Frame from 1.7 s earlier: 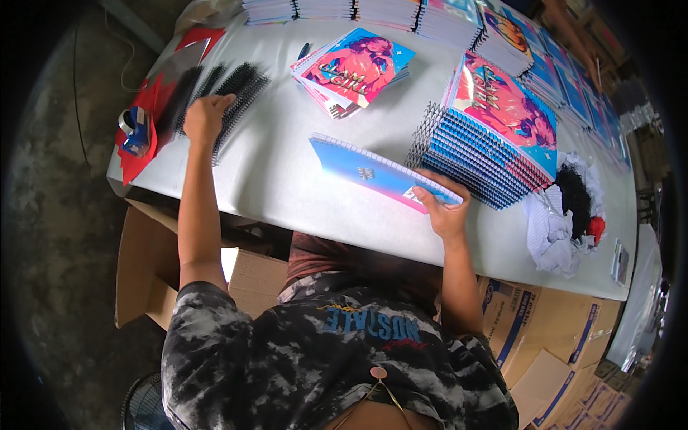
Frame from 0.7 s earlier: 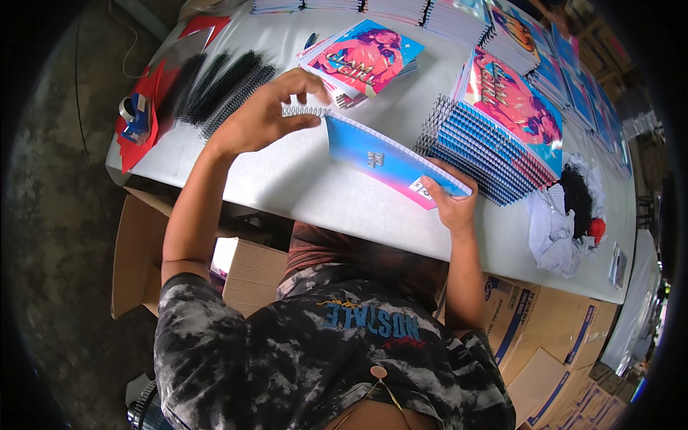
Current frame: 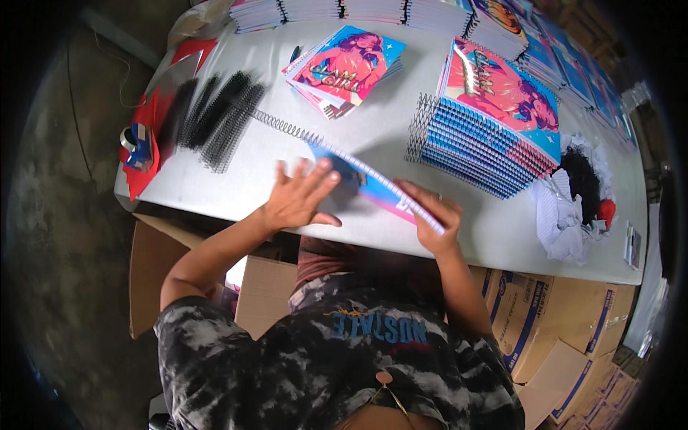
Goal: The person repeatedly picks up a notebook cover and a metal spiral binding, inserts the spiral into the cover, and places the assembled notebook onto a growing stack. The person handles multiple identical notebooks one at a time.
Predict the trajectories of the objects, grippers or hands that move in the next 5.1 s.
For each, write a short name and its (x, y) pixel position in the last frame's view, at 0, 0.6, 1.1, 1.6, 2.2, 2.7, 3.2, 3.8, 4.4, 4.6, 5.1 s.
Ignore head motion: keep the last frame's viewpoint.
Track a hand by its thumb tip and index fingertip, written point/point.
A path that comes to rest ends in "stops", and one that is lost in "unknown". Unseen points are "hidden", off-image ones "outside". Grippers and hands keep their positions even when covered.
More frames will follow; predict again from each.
pink and blue Glam Girl notebook: (374, 187) (377, 205) (368, 206) (354, 195) (354, 195) (305, 203) (343, 195) (505, 94) stops
black metal spiral coil: (282, 126) (300, 159) (288, 146) (317, 168) (317, 164) (291, 166) (369, 160) (492, 123) stops
pink and blue Glam Girl notebook: (348, 64) (348, 64) (348, 64) (348, 64) (348, 64) (348, 64) (348, 64) (348, 64) (351, 158) (346, 173) (378, 173)
left hand: (335, 213)/(321, 152) (334, 226)/(299, 162) (352, 242)/(334, 169) (350, 224)/(335, 170) (374, 247)/(374, 187) (272, 180)/(271, 159) (321, 150)/(325, 138) (449, 80)/(439, 68) (327, 213)/(335, 204) (297, 203)/(249, 150) (335, 167)/(330, 147)
right hand: (409, 200)/(400, 184) (388, 213)/(385, 194) (383, 211)/(378, 188) (374, 208)/(366, 182) (358, 207)/(357, 175) (308, 212)/(308, 151) (341, 156)/(355, 145) (547, 143)/(563, 141) (367, 215)/(356, 187) (379, 206)/(368, 189) (409, 180)/(413, 167)

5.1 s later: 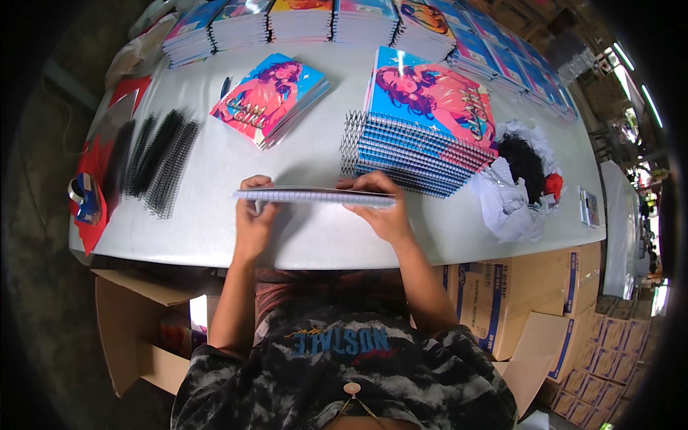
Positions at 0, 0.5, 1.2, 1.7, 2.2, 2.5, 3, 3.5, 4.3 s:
pink and blue Glam Girl notebook: (316, 197) (312, 201) (313, 180) (310, 179) (310, 178) (308, 180) (305, 191) (295, 198) (286, 223)
black metal spiral coil: hidden hidden (208, 143) (203, 177) (198, 206) (197, 203) (229, 165) (227, 170) (213, 196)
left hand: (272, 198)/(265, 180) (198, 162)/(184, 152) (202, 163)/(210, 156) (222, 147)/(229, 174) (222, 143)/(220, 174) (221, 142)/(221, 162) (228, 174)/(227, 158) (225, 180)/(223, 167) (247, 207)/(176, 154)
right hand: (346, 200)/(347, 186) (339, 211)/(336, 199) (347, 186)/(343, 167) (345, 189)/(340, 172) (345, 188)/(341, 172) (343, 192)/(336, 176) (334, 202)/(329, 186) (333, 211)/(320, 190) (326, 229)/(310, 214)

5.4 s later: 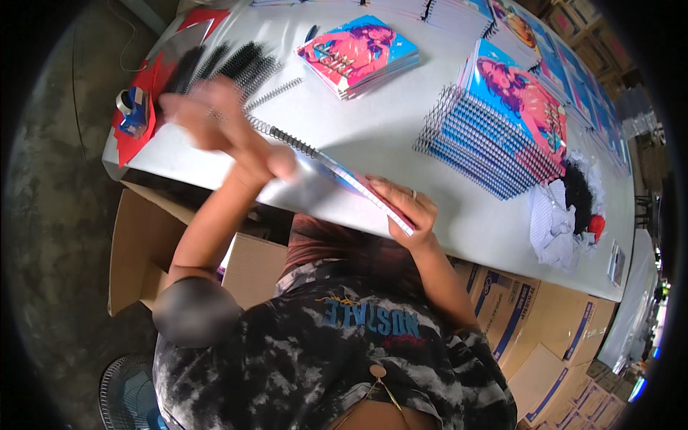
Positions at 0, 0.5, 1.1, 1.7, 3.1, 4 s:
pink and blue Glam Girl notebook: (360, 188) (372, 189) (385, 179) (363, 183) (346, 196) (591, 83)
black metal spiral coil: (274, 132) (303, 136) (359, 143) (306, 139) (336, 130) (578, 125)
left hand: (340, 207)/(317, 153) (350, 218)/(326, 153) (385, 159)/(353, 117) (343, 238)/(338, 170) (321, 139)/(328, 131) (521, 27)/outside
right hand: (385, 199)/(376, 181) (381, 194)/(378, 175) (387, 184)/(383, 160) (357, 198)/(351, 170) (346, 144)/(347, 140) (627, 165)/(644, 165)

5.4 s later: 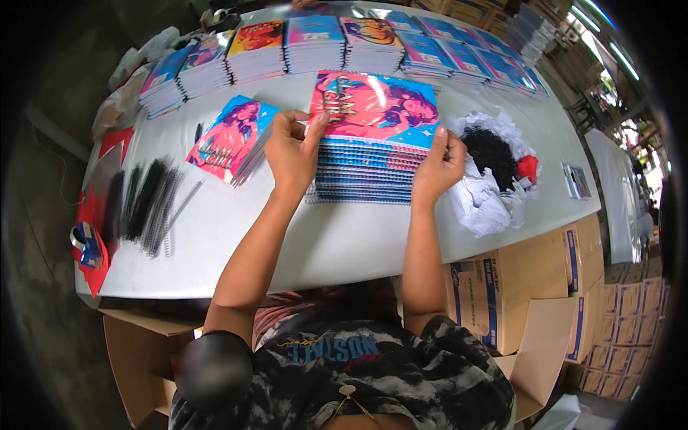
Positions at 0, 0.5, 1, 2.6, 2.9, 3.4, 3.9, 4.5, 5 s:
black metal spiral coil: (369, 141) (354, 146) stops
pink and blue Glam Girl notebook: (231, 138) (236, 208) (252, 220) (274, 220) (279, 212) (275, 210) (272, 216) (273, 224) (271, 232)
black metal spiral coil: hidden hidden hidden (145, 185) (216, 194) (218, 189) (215, 197) (219, 203) (188, 207)
left hand: (319, 117)/(303, 120) (251, 250)/(254, 230) (229, 244)/(218, 219) (149, 182)/(148, 180) (213, 201)/(217, 211) (214, 191)/(217, 197) (219, 209)/(220, 188) (216, 212)/(215, 194) (216, 224)/(217, 194)
right hand: (438, 130)/(437, 133) (307, 250)/(298, 216) (319, 222)/(319, 187) (319, 217)/(312, 203) (322, 209)/(318, 192) (319, 213)/(313, 196) (316, 218)/(308, 203) (314, 225)/(304, 209) (315, 233)/(298, 219)

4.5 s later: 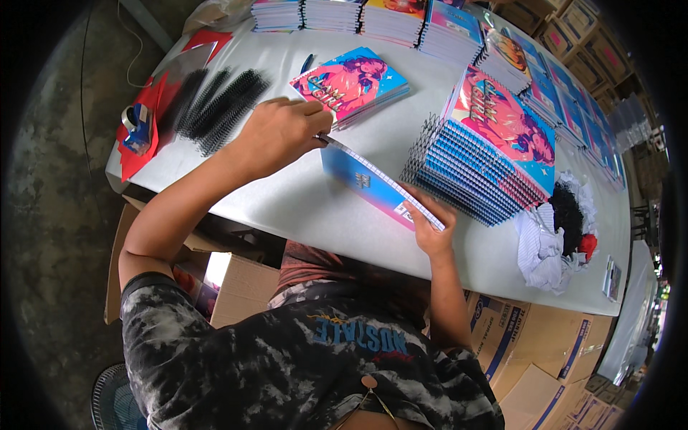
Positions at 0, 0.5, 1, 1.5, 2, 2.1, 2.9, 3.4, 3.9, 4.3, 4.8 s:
pink and blue Glam Girl notebook: (378, 185) (372, 192) (345, 203) (344, 208) (349, 206) (352, 206) (355, 208) (356, 211) (343, 226) (348, 220) (341, 224)
black metal spiral coil: (321, 138) (284, 127) (284, 149) (267, 151) (238, 138) (284, 151) (245, 137) (292, 147) (284, 166) (281, 156) (233, 177)
left hand: (314, 145)/(321, 127) (307, 158)/(323, 128) (324, 193)/(274, 125) (299, 183)/(235, 129) (322, 163)/(291, 152) (321, 166)/(288, 128) (324, 163)/(298, 145) (323, 212)/(289, 148) (305, 214)/(263, 139) (322, 246)/(288, 170) (321, 214)/(288, 151)
right hand: (406, 203)/(405, 184) (402, 211)/(396, 191) (385, 222)/(377, 199) (379, 232)/(373, 212) (381, 220)/(376, 203) (383, 222)/(379, 204) (387, 226)/(382, 210) (389, 229)/(383, 212) (369, 236)/(366, 218) (369, 237)/(367, 220) (366, 234)/(363, 216)

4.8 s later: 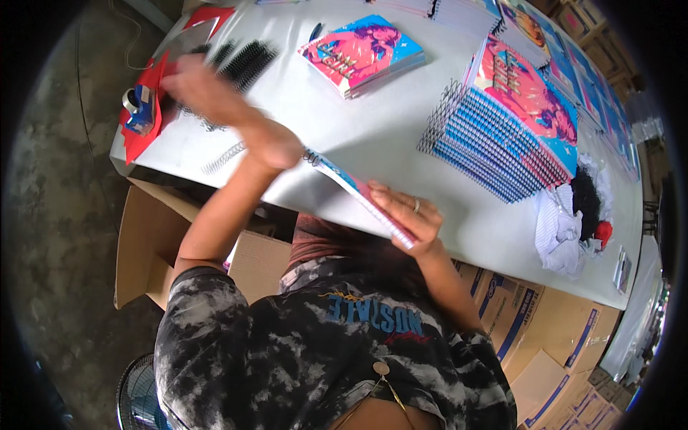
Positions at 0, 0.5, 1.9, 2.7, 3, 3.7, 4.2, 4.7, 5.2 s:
pink and blue Glam Girl notebook: (358, 196) (382, 177) (384, 171) (373, 182) (365, 181) (353, 196) (368, 189) (370, 177) (364, 179)
black metal spiral coil: (242, 148) (258, 133) (299, 105) (308, 121) (304, 124) (313, 161) (311, 133) (319, 121) (326, 133)
left hand: (335, 186)/(300, 120) (353, 154)/(352, 137) (356, 130)/(360, 116) (339, 206)/(329, 137) (345, 210)/(320, 133) (332, 208)/(301, 137) (357, 236)/(347, 150) (364, 239)/(358, 151) (386, 244)/(384, 168)
right hand: (384, 206)/(381, 187) (412, 182)/(409, 165) (414, 177)/(414, 159) (397, 196)/(393, 177) (389, 194)/(388, 172) (381, 197)/(374, 179) (381, 197)/(378, 171) (380, 192)/(381, 168) (376, 195)/(375, 167)

